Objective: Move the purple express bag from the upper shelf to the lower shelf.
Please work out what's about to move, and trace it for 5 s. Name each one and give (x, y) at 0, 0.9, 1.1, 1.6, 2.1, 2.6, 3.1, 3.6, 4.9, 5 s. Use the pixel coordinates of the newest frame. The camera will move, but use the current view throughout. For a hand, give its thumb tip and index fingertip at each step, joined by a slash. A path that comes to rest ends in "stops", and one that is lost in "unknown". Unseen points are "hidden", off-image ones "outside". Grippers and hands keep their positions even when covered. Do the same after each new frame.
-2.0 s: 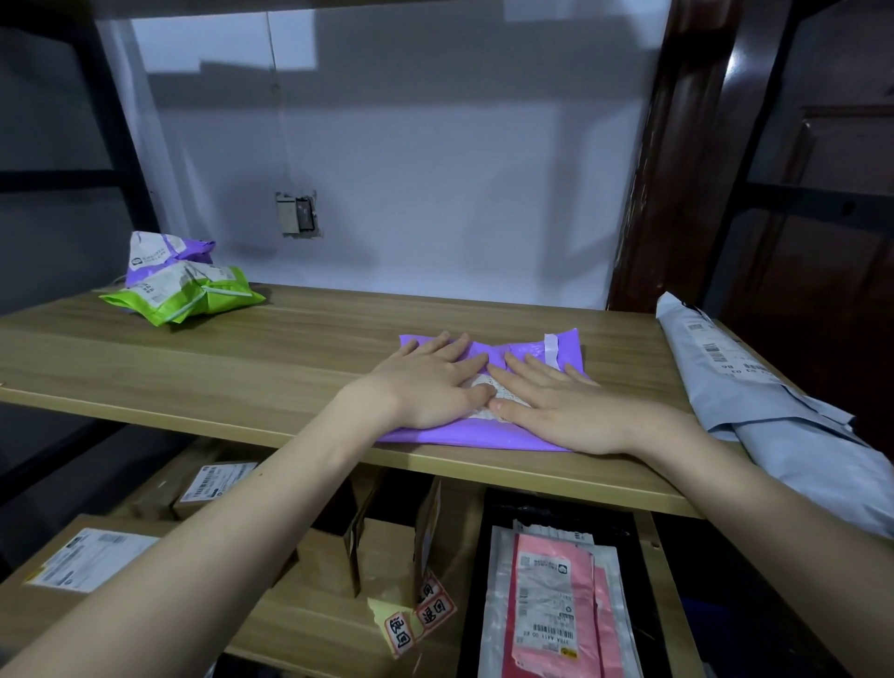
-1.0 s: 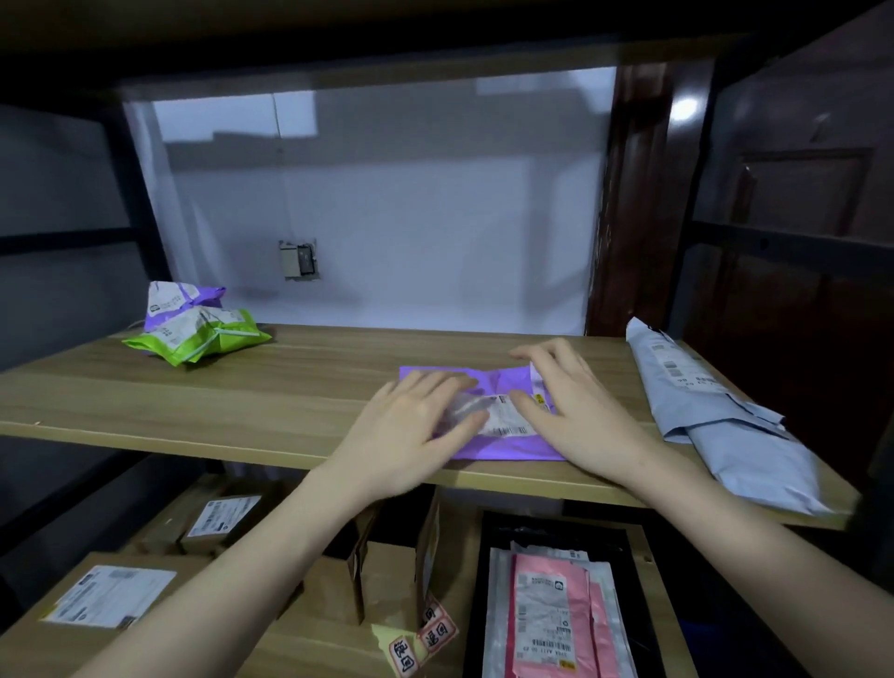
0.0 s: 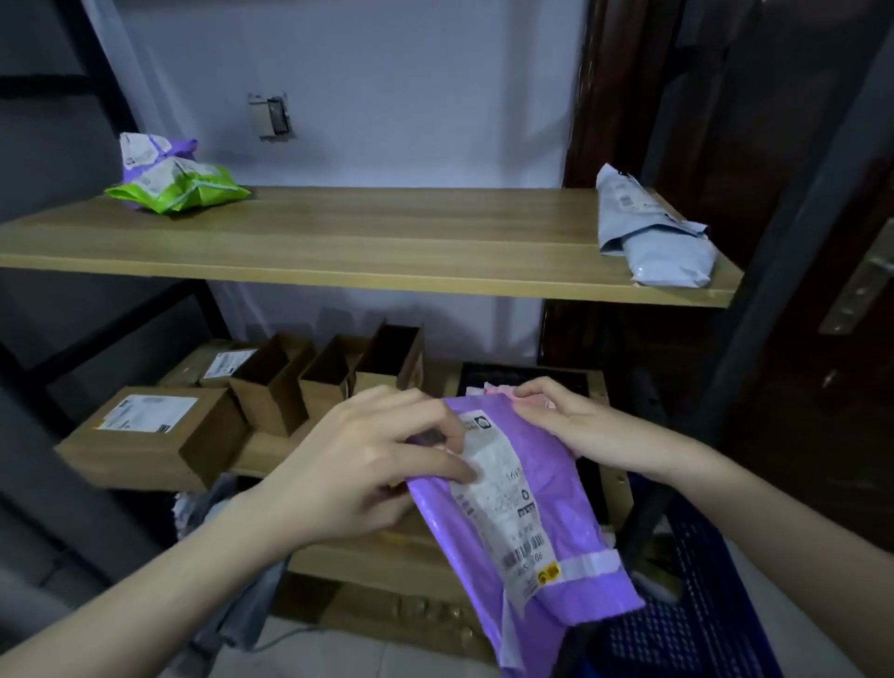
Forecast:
purple express bag: (514, 517) (516, 419) (515, 439) (511, 439) (512, 441) (512, 420) stops
purple express bag: (154, 154) (154, 154) (154, 154) (154, 154) (154, 154) (154, 154) (154, 154) (154, 154) (181, 149) (183, 149)
left hand: (429, 467)/(469, 467) (484, 426)/(482, 387) (491, 445)/(486, 411) (496, 443)/(498, 411) (497, 446)/(499, 413) (457, 427)/(467, 383) (421, 390)/(446, 364) (284, 214)/(304, 198) (182, 140)/(177, 124) (185, 140)/(179, 129)
right hand: (509, 401)/(502, 399) (562, 426)/(542, 390) (558, 445)/(538, 408) (515, 444)/(525, 410) (514, 447)/(524, 414) (516, 433)/(521, 391) (458, 375)/(458, 362) (348, 191)/(332, 190) (191, 139)/(186, 123) (193, 139)/(187, 123)

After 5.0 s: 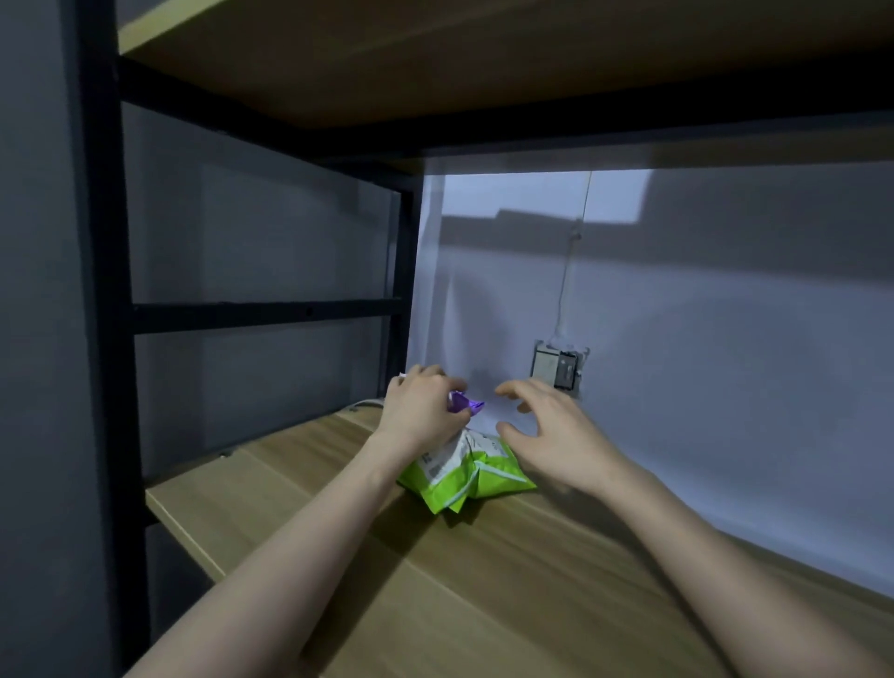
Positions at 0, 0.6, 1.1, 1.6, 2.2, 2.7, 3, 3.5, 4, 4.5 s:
purple express bag: (458, 403) (496, 351) (824, 495) outside hidden hidden outside hidden outside outside
left hand: (472, 402)/(466, 382) (475, 314)/(484, 316) (749, 383)/(791, 402) outside outside unknown
right hand: (497, 422)/(492, 393) (563, 406)/(563, 372) outside unknown

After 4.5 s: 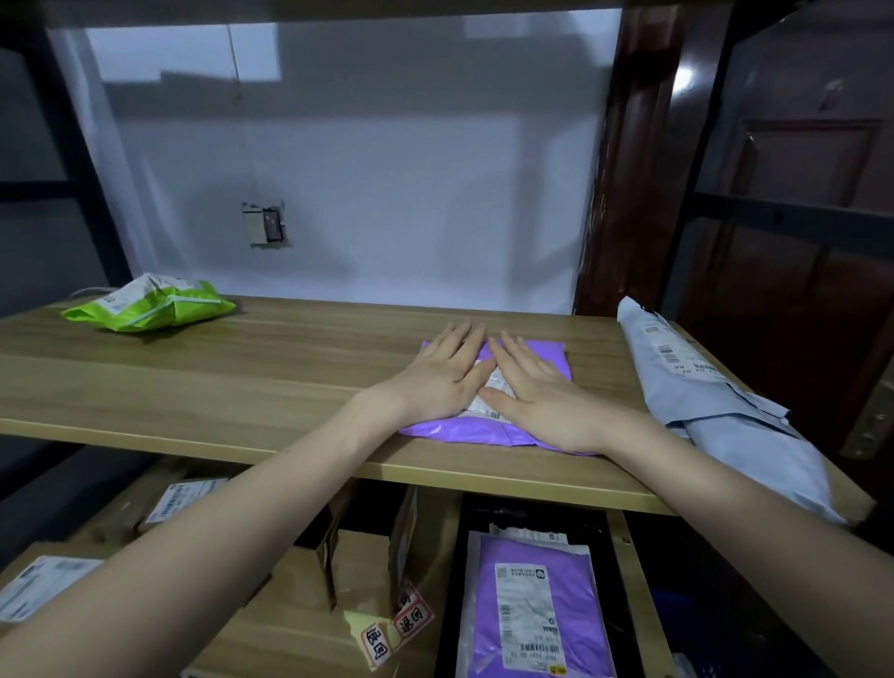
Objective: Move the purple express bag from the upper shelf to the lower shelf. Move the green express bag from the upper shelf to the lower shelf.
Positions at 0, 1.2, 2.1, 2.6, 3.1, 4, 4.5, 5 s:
purple express bag: (492, 396) (481, 449) (513, 606) (537, 605) (529, 618) (530, 624) (538, 597) (538, 597)
left hand: (489, 361)/(479, 323) (487, 408)/(454, 376) (493, 635)/(495, 596) (511, 595)/(479, 535) (525, 606)/(516, 562) (524, 611)/(519, 567) (515, 647)/(520, 573) (465, 627)/(482, 557)
right hand: (481, 388)/(489, 336) (500, 475)/(517, 396) (566, 647)/(601, 626) (594, 621)/(587, 590) (532, 613)/(540, 572) (528, 621)/(534, 583) (553, 637)/(540, 583) (493, 612)/(474, 589)

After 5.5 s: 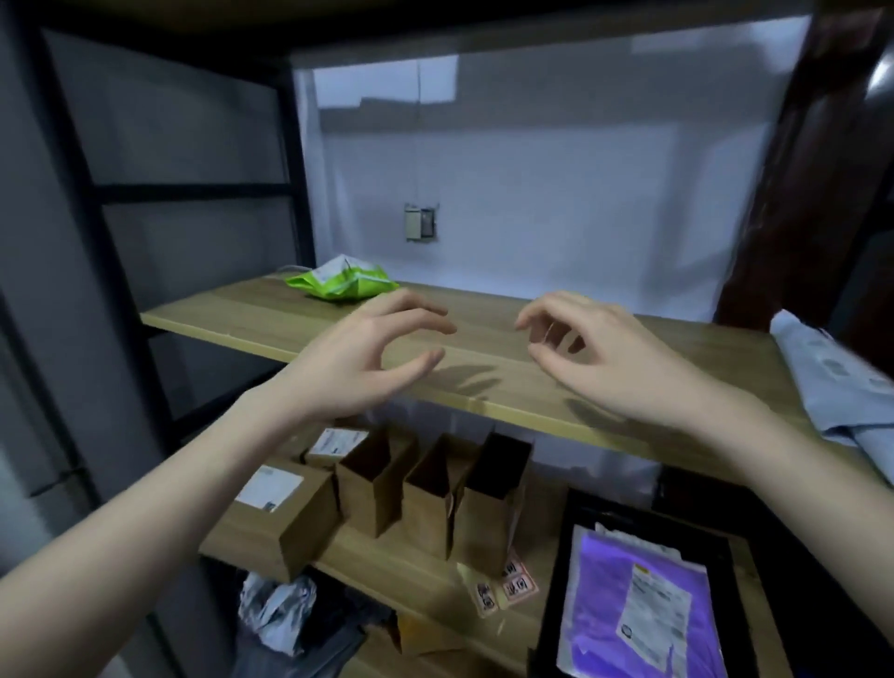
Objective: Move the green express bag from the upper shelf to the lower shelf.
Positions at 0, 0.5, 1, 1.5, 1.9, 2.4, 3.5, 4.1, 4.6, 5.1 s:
green express bag: (342, 280) (342, 280) (363, 284) (468, 272) (548, 281) (549, 344) (551, 366) (550, 365) (548, 365) (612, 443)
left hand: (442, 350)/(455, 334) (335, 292)/(334, 251) (333, 284)/(334, 269) (430, 233)/(439, 247) (504, 245)/(512, 262) (514, 294)/(532, 315) (547, 342)/(550, 323) (548, 343)/(548, 323) (545, 325)/(556, 327) (580, 399)/(561, 361)
right hand: (529, 348)/(513, 338) (419, 279)/(406, 263) (411, 281)/(397, 265) (485, 239)/(498, 248) (582, 260)/(597, 263) (570, 331)/(580, 326) (552, 346)/(556, 324) (549, 348)/(557, 326) (549, 343)/(549, 321) (602, 427)/(609, 358)

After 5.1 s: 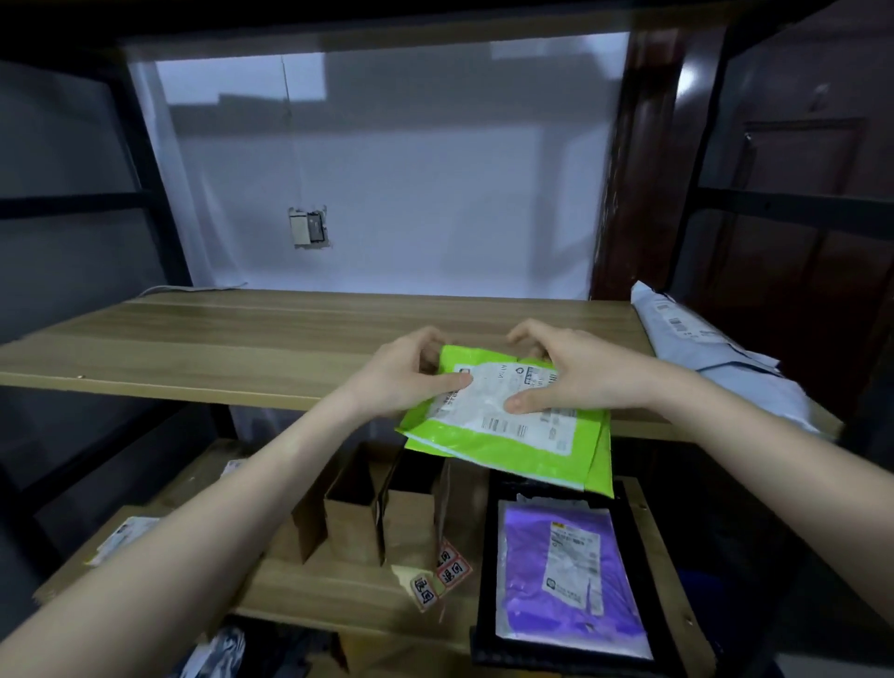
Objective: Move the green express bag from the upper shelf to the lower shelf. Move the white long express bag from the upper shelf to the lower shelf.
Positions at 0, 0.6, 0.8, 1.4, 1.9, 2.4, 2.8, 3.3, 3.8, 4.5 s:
green express bag: (511, 418) (576, 557) (592, 568) (570, 552) (561, 557) stops
long white express bag: (715, 356) (715, 356) (715, 356) (715, 356) (715, 356) (715, 356) (715, 356) (715, 356) (675, 349) (605, 376)
left hand: (478, 383)/(458, 350) (582, 491)/(574, 486) (544, 475)/(527, 466) (563, 556)/(546, 517) (553, 568)/(538, 531) (555, 571)/(538, 532) (560, 561)/(544, 519) (611, 513)/(613, 449) (670, 368)/(689, 337) (693, 469)/(691, 368)
right hand: (500, 405)/(499, 341) (625, 576)/(608, 541) (629, 578)/(621, 553) (575, 566)/(586, 519) (560, 573)/(566, 537) (559, 577)/(566, 540) (566, 573)/(570, 532) (620, 499)/(597, 481) (713, 376)/(710, 322) (715, 454)/(738, 442)

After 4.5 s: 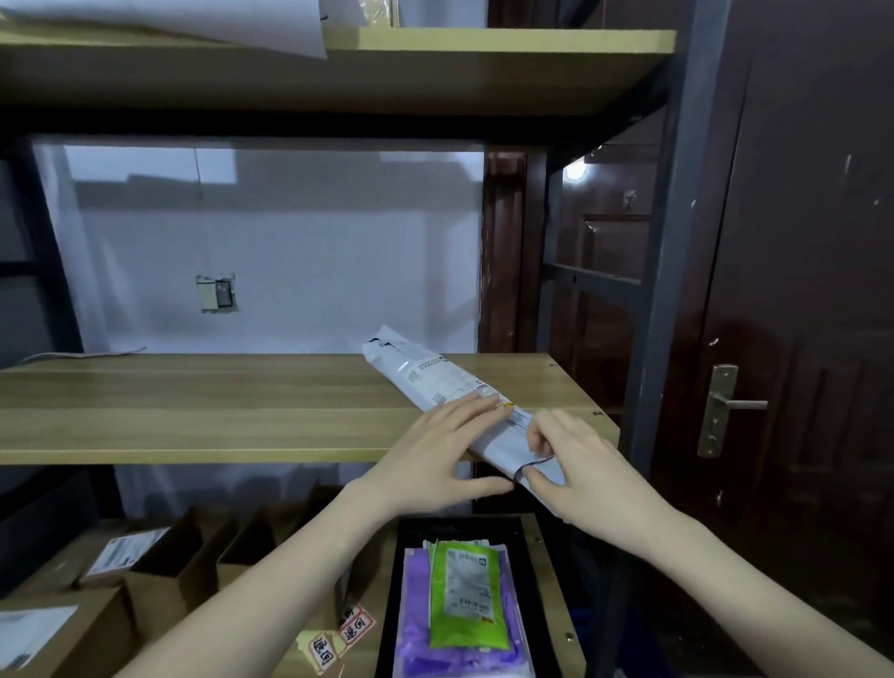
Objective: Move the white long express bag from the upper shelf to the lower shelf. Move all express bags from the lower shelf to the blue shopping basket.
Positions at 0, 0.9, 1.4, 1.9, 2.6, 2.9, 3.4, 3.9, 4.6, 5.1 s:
purple express bag: (419, 622) (419, 622) (419, 622) (419, 622) (419, 622) (419, 622) (434, 572) (424, 557) outside hidden
green express bag: (468, 594) (468, 594) (468, 594) (468, 594) (468, 594) (468, 594) (463, 543) (454, 530) (510, 651) hidden
long white express bag: (482, 417) (464, 560) (505, 635) (531, 607) (535, 618) (539, 624) (536, 626) (533, 633) (540, 664) outside
stack of black, white and pink express bags: (461, 535) (461, 535) (461, 535) (461, 535) (461, 535) (461, 535) (453, 562) (436, 541) outside hidden
left hand: (512, 478)/(512, 401) (460, 609)/(505, 597) (440, 671)/(462, 635) (452, 581)/(441, 556) (455, 584)/(447, 554) (453, 575)/(407, 540) (451, 590)/(409, 610) (451, 590)/(388, 590) (457, 672)/(385, 642) outside
right hand: (522, 464)/(532, 452) (454, 559)/(440, 517) (496, 614)/(487, 587) (529, 561)/(534, 534) (490, 580)/(502, 562) (518, 559)/(540, 556) (479, 586)/(523, 567) (476, 585)/(526, 564) (486, 665)/(514, 573) outside/(596, 600)

